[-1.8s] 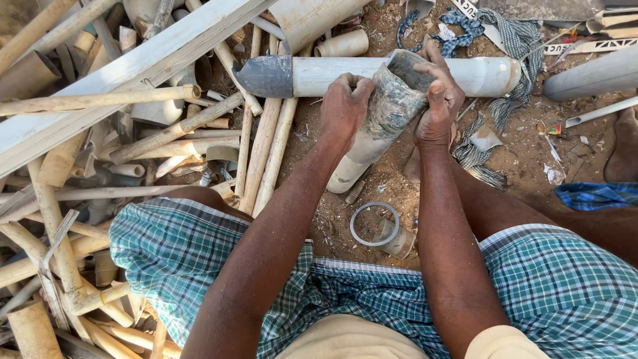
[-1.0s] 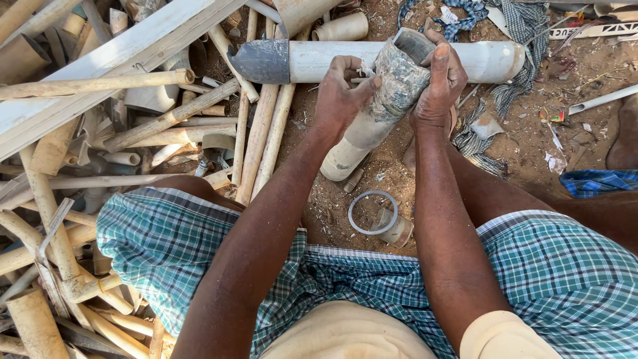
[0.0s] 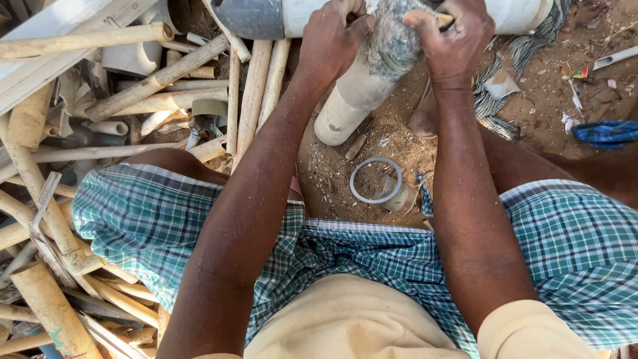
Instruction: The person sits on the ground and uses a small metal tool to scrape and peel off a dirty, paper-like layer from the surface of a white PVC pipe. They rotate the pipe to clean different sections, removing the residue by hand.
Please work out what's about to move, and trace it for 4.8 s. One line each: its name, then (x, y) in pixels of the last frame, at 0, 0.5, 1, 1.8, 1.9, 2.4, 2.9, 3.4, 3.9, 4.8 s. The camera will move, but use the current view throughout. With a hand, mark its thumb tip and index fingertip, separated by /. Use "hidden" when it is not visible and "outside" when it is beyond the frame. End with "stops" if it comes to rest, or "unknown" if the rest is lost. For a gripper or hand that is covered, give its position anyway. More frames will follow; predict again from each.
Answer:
dirty white PVC pipe: (371, 68) (375, 63) (375, 69) (381, 67) (383, 67) (387, 70) (383, 68) (380, 67) (385, 66) (387, 71)
left hand: (372, 21)/(361, 28) (355, 20)/(342, 16) (380, 12)/outside (380, 14)/(372, 14) (379, 15)/(371, 13) (381, 32)/(369, 27) outside (361, 18)/(336, 9) (387, 21)/(385, 6) (383, 20)/(373, 17)
right hand: (416, 9)/(431, 10) outside/(433, 14) outside/(434, 21) outside/(434, 22) outside/(435, 21) outside/(430, 24) outside/(440, 21) outside/(441, 21) outside/(442, 23) outside/(438, 24)

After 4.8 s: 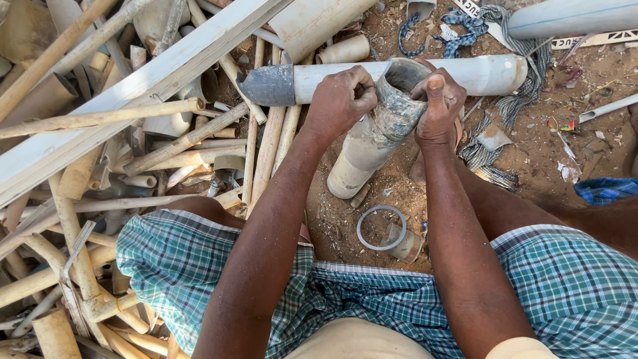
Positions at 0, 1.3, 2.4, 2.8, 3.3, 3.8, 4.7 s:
dirty white PVC pipe: (379, 130) (379, 126) (395, 135) (400, 134) (404, 127) (396, 129) (404, 94)
left hand: (374, 91)/(366, 89) (359, 89)/(347, 94) (400, 103)/(393, 103) (402, 103)/(389, 82) (397, 88)/(387, 92) (430, 128)/(406, 92) (404, 93)/(377, 42)
right hand: (437, 78)/(420, 93) (459, 73)/(431, 92) (509, 73)/(447, 88) (500, 70)/(443, 86) (508, 71)/(450, 81) (492, 72)/(436, 75) (479, 71)/(434, 46)

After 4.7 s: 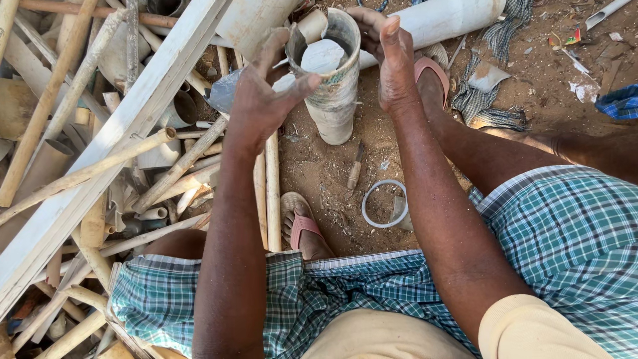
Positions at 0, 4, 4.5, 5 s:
dirty white PVC pipe: (329, 78) (331, 104) (323, 105) (332, 101)
left hand: (321, 80)/(283, 32) (290, 81)/(287, 82) (277, 73)/(286, 77) (261, 69)/(274, 70)

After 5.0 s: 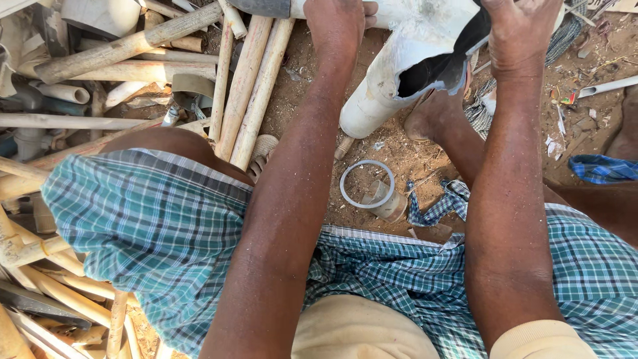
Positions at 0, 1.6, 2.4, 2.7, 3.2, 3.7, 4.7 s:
dirty white PVC pipe: (414, 60) (438, 75) (444, 95) (460, 108) (466, 114) (455, 150) (440, 155)
strip of grey-white wrapping: hidden (410, 21) (434, 48) (442, 58) (443, 39) (445, 45) hidden
left hand: outside outside/(422, 0) (409, 29)/(424, 27) (431, 39)/(442, 47) (435, 26)/(445, 34) (452, 28)/(456, 43) (384, 51)/(382, 43)
right hand: outside (520, 22)/outside (459, 140)/(517, 85) (472, 127)/(519, 101) (492, 142)/(506, 150) (460, 202)/(477, 197) (450, 211)/(464, 198)

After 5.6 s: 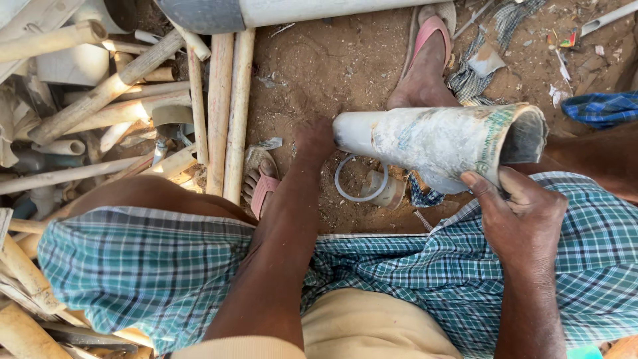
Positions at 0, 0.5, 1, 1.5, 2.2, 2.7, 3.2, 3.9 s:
dirty white PVC pipe: (439, 140) (452, 121) (440, 118) (438, 98) (434, 96) (431, 99) (435, 98) (437, 99)
small knife with wooden handle: hidden (400, 44) (452, 82) (439, 65) (422, 105) (420, 103) (409, 93) (426, 102)
left hand: (329, 139)/(321, 129) (401, 74)/(390, 61) (454, 116)/(439, 88) (444, 98)/(432, 67) (423, 123)/(411, 95) (425, 112)/(424, 84) (413, 99)/(418, 75) (418, 114)/(427, 87)
right hand: (467, 177)/(479, 175) (469, 133)/(470, 139) (501, 108)/(482, 112) (487, 83)/(470, 79) (499, 90)/(483, 86) (500, 91)/(483, 105) (496, 93)/(482, 114) (503, 95)/(488, 98)

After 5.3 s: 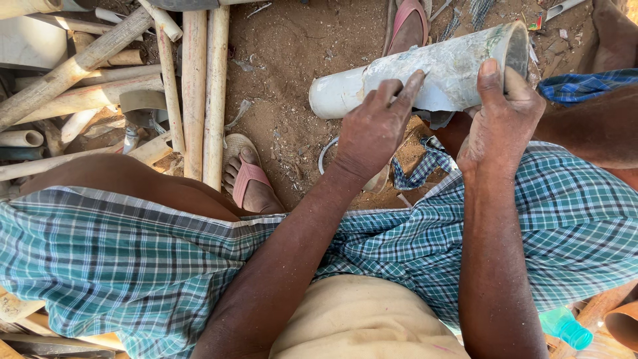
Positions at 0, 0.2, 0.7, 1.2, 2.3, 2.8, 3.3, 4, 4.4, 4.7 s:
dirty white PVC pipe: (424, 76) (421, 76) (419, 73) (419, 63) (442, 53) (413, 55) (411, 50) (419, 52) stops
small knife with wooden handle: (404, 92) (378, 82) (378, 80) (382, 73) (375, 43) (370, 37) (371, 37) (409, 64) (410, 85) (412, 75)
left hand: (407, 107)/(414, 69) (406, 77)/(391, 54) (417, 95)/(385, 82) (419, 89)/(396, 70) (420, 61)/(395, 32) (419, 55)/(391, 25) (407, 58)/(396, 33) (416, 73)/(416, 40) (415, 97)/(416, 72) (413, 89)/(413, 72)
right hand: (491, 61)/(476, 78) (495, 55)/(483, 59) (476, 56)/(476, 55) (466, 55)/(469, 50) (464, 30)/(436, 28) (449, 40)/(423, 40) (459, 34)/(439, 35) (471, 38)/(453, 36) (478, 41)/(458, 38) (483, 40)/(460, 50)

